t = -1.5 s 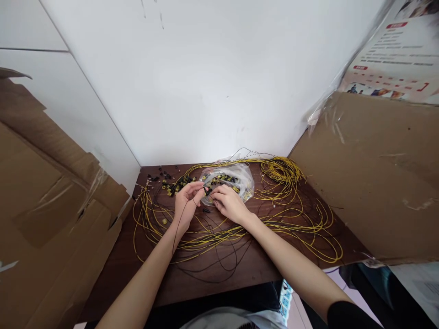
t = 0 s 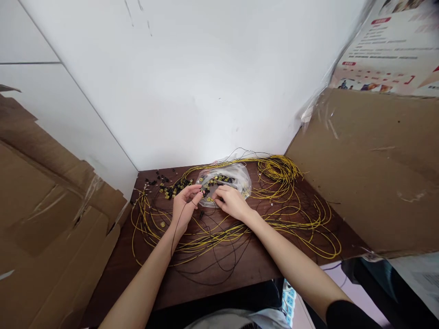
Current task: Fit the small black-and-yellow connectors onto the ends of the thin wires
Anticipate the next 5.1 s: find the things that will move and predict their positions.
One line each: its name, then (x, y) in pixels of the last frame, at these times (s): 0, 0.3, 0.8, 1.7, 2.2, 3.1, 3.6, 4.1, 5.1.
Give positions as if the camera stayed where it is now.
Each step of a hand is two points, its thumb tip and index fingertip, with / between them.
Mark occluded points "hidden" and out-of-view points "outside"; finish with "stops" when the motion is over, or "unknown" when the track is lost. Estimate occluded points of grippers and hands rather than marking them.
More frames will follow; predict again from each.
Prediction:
left hand: (203, 194)/(203, 188) (204, 194)/(203, 190) (204, 194)/(202, 190) (205, 194)/(203, 190) (204, 194)/(203, 191) (208, 197)/(206, 195) (208, 198)/(206, 196) (209, 198)/(206, 197) (208, 199)/(207, 201)
right hand: (217, 199)/(213, 201) (219, 197)/(215, 197) (213, 201)/(211, 201) (218, 193)/(210, 194) (218, 198)/(213, 194) (210, 196)/(211, 190) (209, 198)/(210, 191) (209, 197)/(209, 191) (210, 197)/(210, 198)

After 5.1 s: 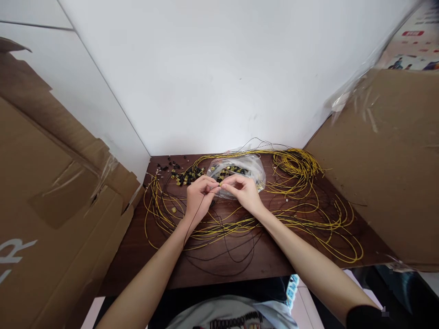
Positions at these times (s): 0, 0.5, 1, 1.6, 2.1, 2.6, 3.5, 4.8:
left hand: (221, 188)/(220, 189) (221, 187)/(220, 189) (220, 185)/(223, 178) (221, 185)/(218, 184) (222, 186)/(214, 186) (217, 183)/(214, 179) (219, 185)/(221, 179) (222, 187)/(222, 181)
right hand: (223, 186)/(222, 186) (222, 186)/(222, 186) (230, 177)/(228, 177) (237, 171)/(235, 171) (234, 177)/(230, 176) (225, 190)/(221, 189) (227, 189)/(224, 188) (227, 183)/(223, 181)

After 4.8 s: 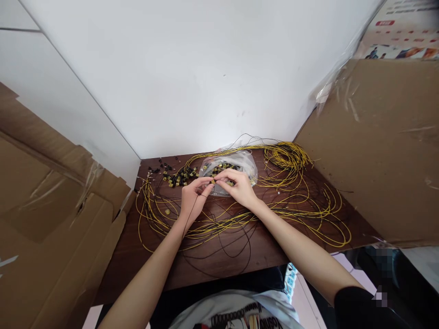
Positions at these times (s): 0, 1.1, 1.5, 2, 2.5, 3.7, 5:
right hand: (218, 181)/(214, 180) (220, 184)/(218, 186) (220, 185)/(218, 189) (220, 184)/(218, 188) (219, 185)/(215, 185) (218, 185)/(215, 183) (219, 187)/(216, 187)

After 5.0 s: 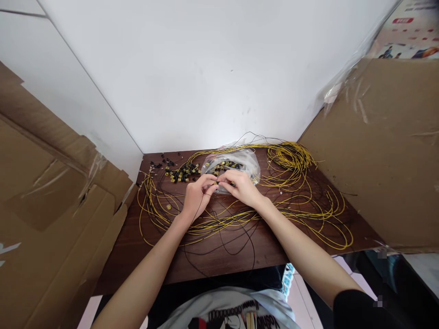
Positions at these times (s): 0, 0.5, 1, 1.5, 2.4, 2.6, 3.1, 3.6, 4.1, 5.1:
thin black wire: (202, 273) (202, 273) (201, 273) (199, 274) (192, 263) (180, 225) (180, 214) (214, 177) (235, 148) (226, 146)
small black-and-yellow connector: (217, 182) (218, 183) (218, 183) (218, 182) (210, 174) (204, 169) (203, 169) (169, 162) (153, 163) hidden
left hand: (218, 186)/(217, 180) (217, 188)/(218, 181) (217, 187)/(218, 181) (219, 189)/(221, 179) (211, 179)/(210, 172) (204, 173)/(203, 168) (203, 171)/(203, 166) (167, 160)/(168, 159) (153, 159)/(152, 160) (181, 150)/(176, 154)
right hand: (221, 184)/(218, 184) (221, 184)/(217, 185) (220, 184)/(217, 185) (220, 183)/(220, 186) (215, 185)/(219, 191) (224, 178)/(228, 188) (236, 171)/(239, 181) (288, 150)/(290, 162) (375, 110)/(383, 122) (287, 137)/(283, 138)

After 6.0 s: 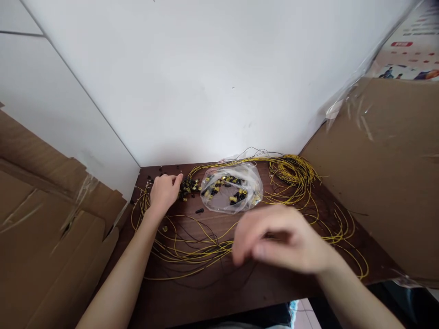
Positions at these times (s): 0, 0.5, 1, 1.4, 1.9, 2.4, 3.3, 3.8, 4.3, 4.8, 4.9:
left hand: (183, 175)/(181, 183) (170, 181)/(174, 181) (159, 187)/(164, 186) (149, 193)/(158, 188) (155, 201)/(161, 193) (152, 210)/(165, 200) (159, 199)/(157, 182) (162, 200)/(160, 184) (160, 203)/(156, 183) (165, 197)/(157, 185) (166, 197)/(158, 185)

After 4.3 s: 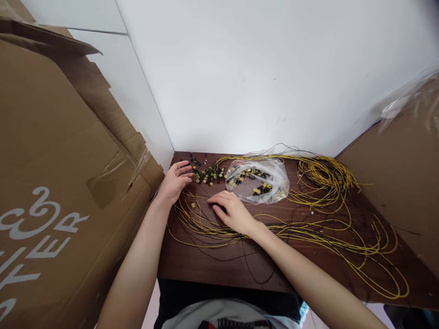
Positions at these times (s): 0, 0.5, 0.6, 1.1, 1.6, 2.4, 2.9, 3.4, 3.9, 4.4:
left hand: (192, 180)/(189, 163) (196, 176)/(190, 165) (197, 176)/(190, 165) (198, 176)/(192, 165) (196, 179)/(192, 166) (194, 177)/(191, 166) (194, 175)/(192, 165) (197, 176)/(193, 165) (195, 177)/(193, 166) (194, 176)/(196, 170)
right hand: (214, 207)/(207, 204) (215, 207)/(207, 204) (215, 207)/(207, 204) (214, 208)/(207, 205) (214, 208)/(207, 205) (215, 207)/(208, 205) (214, 206)/(208, 202) (212, 205)/(204, 200) (216, 201)/(209, 198) (220, 197)/(213, 196)

